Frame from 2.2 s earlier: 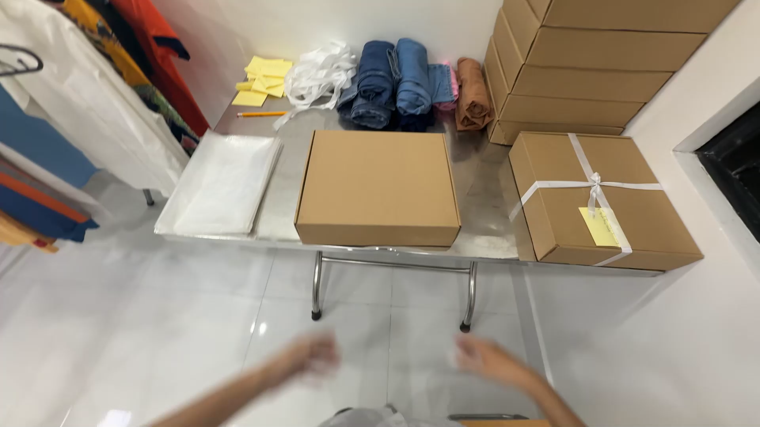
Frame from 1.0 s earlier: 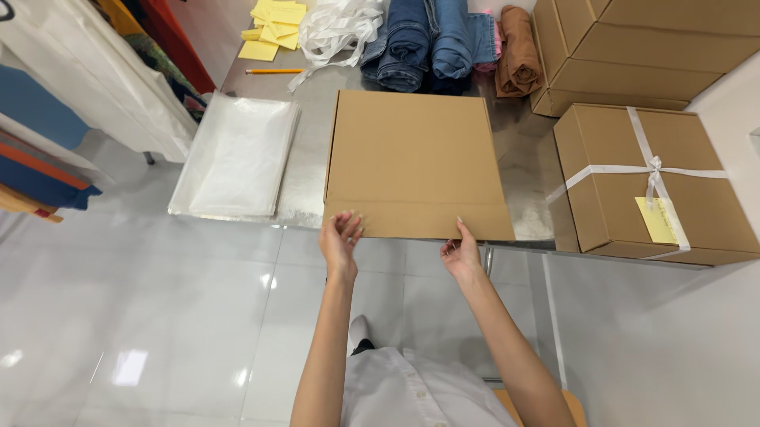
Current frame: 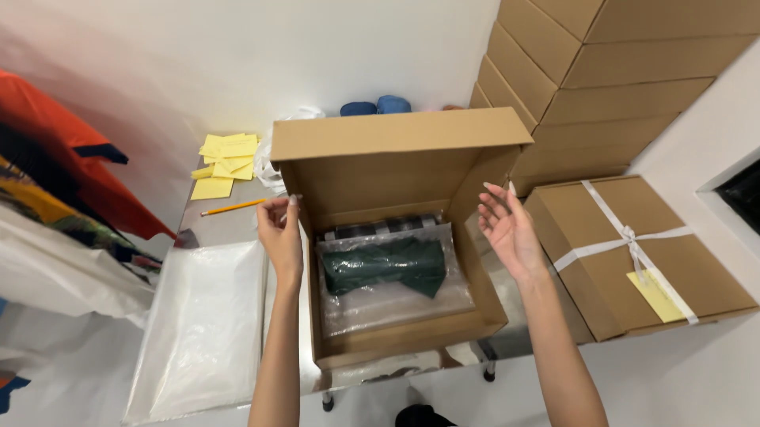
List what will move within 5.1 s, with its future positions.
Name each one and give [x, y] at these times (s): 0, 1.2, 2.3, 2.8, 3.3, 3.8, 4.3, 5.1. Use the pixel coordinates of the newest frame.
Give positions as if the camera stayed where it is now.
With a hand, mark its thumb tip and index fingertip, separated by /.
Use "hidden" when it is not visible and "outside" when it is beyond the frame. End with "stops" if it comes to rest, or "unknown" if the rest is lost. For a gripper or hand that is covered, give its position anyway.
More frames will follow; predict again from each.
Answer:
plain cardboard box with hinged lid: [401, 237] [380, 220] stops
rolled dark green garment: [386, 264] [381, 253] [377, 258] [382, 268] [375, 271] [386, 222] [464, 249] [525, 261]
clear plastic zip bag: [392, 282] [386, 267] [384, 272] [387, 280] [381, 281] [368, 229] [443, 256] [516, 273]
bagged black-and-white plaid garment: [382, 228] [382, 228] [382, 228] [375, 234] [375, 238] [420, 186] hidden hidden
left hand: [293, 199]/[285, 202] [313, 249]/[316, 252] [350, 262]/[327, 265] [351, 272]/[338, 274] [349, 273]/[342, 276] [381, 242]/[353, 248] [422, 255]/[447, 267] [519, 253]/[476, 256]
right hand: [509, 192]/[491, 188] [410, 299]/[400, 264] [397, 259]/[391, 249] [390, 269]/[390, 250] [385, 268]/[392, 257] [406, 241]/[418, 246] [474, 253]/[477, 263] [532, 262]/[533, 262]

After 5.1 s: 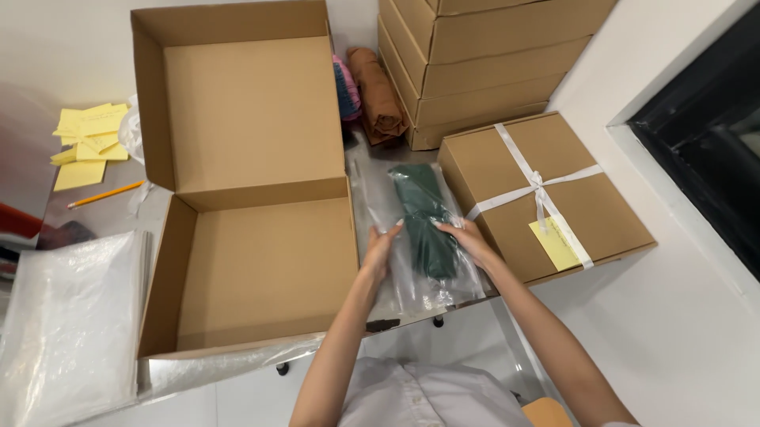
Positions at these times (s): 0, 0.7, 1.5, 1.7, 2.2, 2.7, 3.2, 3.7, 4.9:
plain cardboard box with hinged lid: [259, 202] [259, 202] [239, 186] [236, 184] [249, 209] [212, 291] [252, 286] [260, 283] [254, 268]
rolled dark green garment: [425, 221] [398, 230] stops
left hand: [409, 215]/[377, 220] [315, 226]/[316, 220] [135, 163]/[108, 164] [115, 134]/[116, 139] [127, 206]/[132, 195] [46, 349]/[14, 331] [140, 404]/[128, 377] [179, 416]/[173, 381] [172, 356]/[161, 341]
right hand: [428, 222]/[435, 221] [373, 191]/[383, 177] [286, 146]/[321, 122] [295, 167]/[325, 128] [317, 161]/[345, 131] [350, 258]/[337, 240] [394, 321]/[372, 300] [381, 333]/[360, 308] [339, 320]/[346, 290]

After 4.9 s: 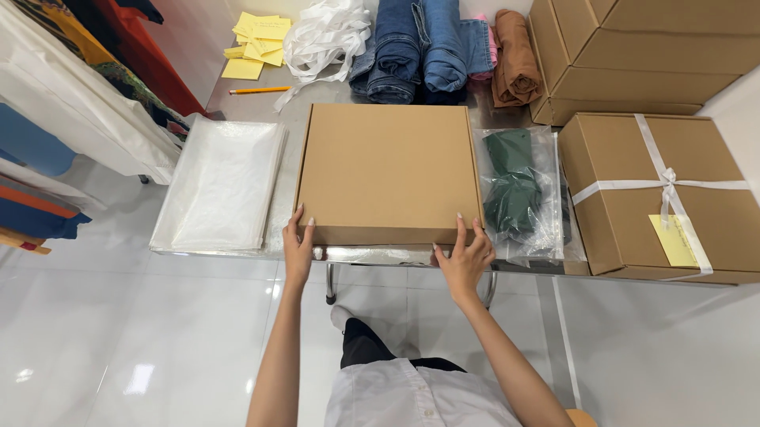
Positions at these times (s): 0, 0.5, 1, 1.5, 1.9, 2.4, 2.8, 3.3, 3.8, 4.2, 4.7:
plain cardboard box with hinged lid: [389, 172] [393, 172] [360, 103] outside outside outside outside outside outside hidden hidden
left hand: [312, 220]/[302, 208] [315, 197]/[307, 217] [258, 156]/[269, 169] [310, 65]/[328, 70] outside outside outside outside outside [639, 52]/[616, 31] [519, 192]/[483, 175]
right hand: [438, 246]/[459, 217] [458, 253]/[473, 224] [468, 208]/[507, 199] [574, 49]/[610, 46] outside outside outside outside outside outside [604, 182]/[611, 172]

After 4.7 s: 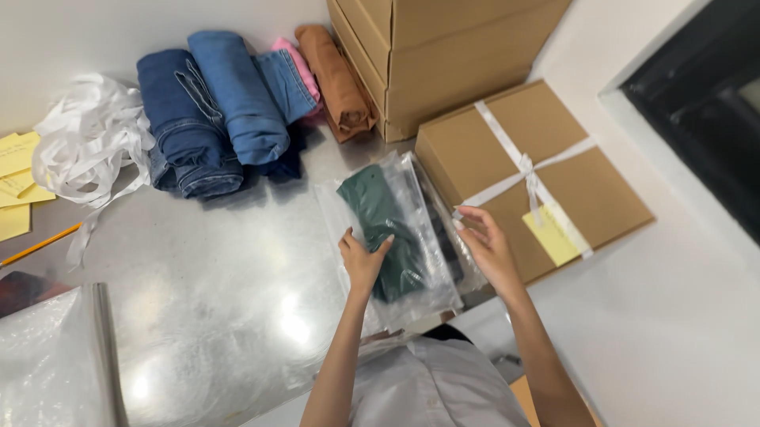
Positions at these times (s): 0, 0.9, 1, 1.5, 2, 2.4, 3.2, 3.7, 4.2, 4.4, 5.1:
rolled dark green garment: [382, 231] [297, 279] [277, 289] [204, 322] [189, 336] [204, 332] [148, 348] stops
clear plastic zip bag: [382, 243] [304, 293] [289, 302] [250, 331] [250, 324] [251, 327] [239, 317] [243, 312] [218, 329] [219, 330] [208, 341]
left hand: [393, 239]/[352, 229] [264, 302]/[261, 302] [250, 315]/[220, 312] [182, 331]/[230, 319] [225, 360]/[179, 377] [217, 380]/[196, 389] [251, 307]/[227, 295] [267, 299]/[248, 289] [295, 225]/[299, 215] [285, 233]/[290, 216] [204, 240]/[205, 239]
right hand: [457, 226]/[462, 207] [319, 274]/[327, 262] [303, 284]/[312, 270] [227, 305]/[225, 307] [224, 363]/[184, 346] [322, 263]/[330, 234] [327, 249]/[327, 245] [313, 193]/[314, 183] [301, 233]/[294, 227] [290, 239]/[290, 233] [280, 262]/[287, 262]

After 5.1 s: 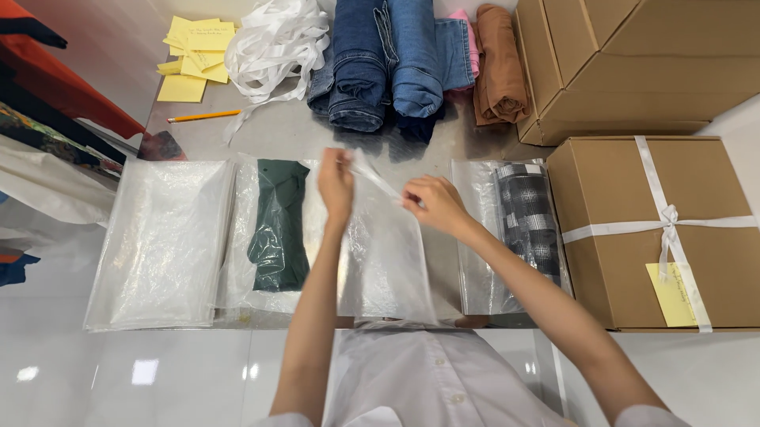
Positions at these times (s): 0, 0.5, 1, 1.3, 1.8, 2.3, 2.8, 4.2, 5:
rolled dark green garment: [279, 225] [279, 225] [279, 225] [279, 225] [279, 225] [279, 225] [280, 221] [473, 221] [500, 131]
clear plastic zip bag: [330, 240] [334, 237] [321, 230] [325, 228] [334, 226] [345, 232] [368, 227] [361, 237] [331, 236]
left hand: [345, 158]/[347, 157] [297, 158]/[299, 160] [390, 208]/[391, 209] [379, 211]/[377, 213] [381, 212]/[381, 219] [353, 210]/[358, 211] [257, 225]/[259, 220] [283, 220]/[265, 206] [508, 123]/[478, 113]
right hand: [402, 202]/[409, 204] [444, 265]/[456, 269] [410, 244]/[416, 232] [423, 218]/[422, 207] [392, 186]/[369, 168] [346, 229]/[336, 203] [308, 217]/[311, 210] [457, 213]/[461, 186] [501, 121]/[508, 104]

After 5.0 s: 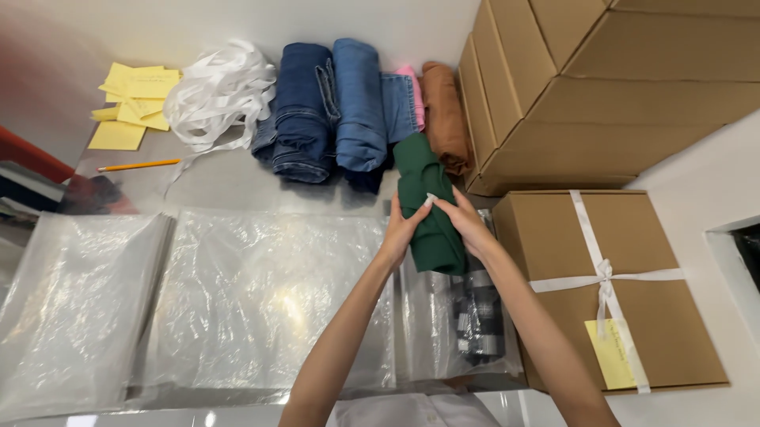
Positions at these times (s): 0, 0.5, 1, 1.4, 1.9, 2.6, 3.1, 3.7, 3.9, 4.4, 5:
rolled dark green garment: [429, 204] [449, 89] [456, 111] stops
clear plastic zip bag: [273, 299] [273, 299] [273, 299] [273, 299] [273, 299] [287, 291] [284, 295] [277, 298] stops
left hand: [433, 198]/[410, 183] [453, 80]/[428, 66] [441, 115]/[429, 108] [389, 166]/[387, 160] [255, 241]/[246, 229] [260, 254]/[254, 234] [255, 234]/[253, 217] [224, 248]/[219, 232] [220, 272]/[218, 251] [217, 274]/[216, 255] [224, 311]/[211, 292]
right hand: [424, 199]/[435, 178] [474, 130]/[480, 122] [468, 183]/[469, 179] [496, 187]/[493, 180] [484, 212]/[484, 204] [262, 251]/[260, 235] [266, 258]/[265, 237] [311, 248]/[321, 227] [224, 278]/[228, 252] [355, 236]/[374, 218] [288, 313]/[292, 288]

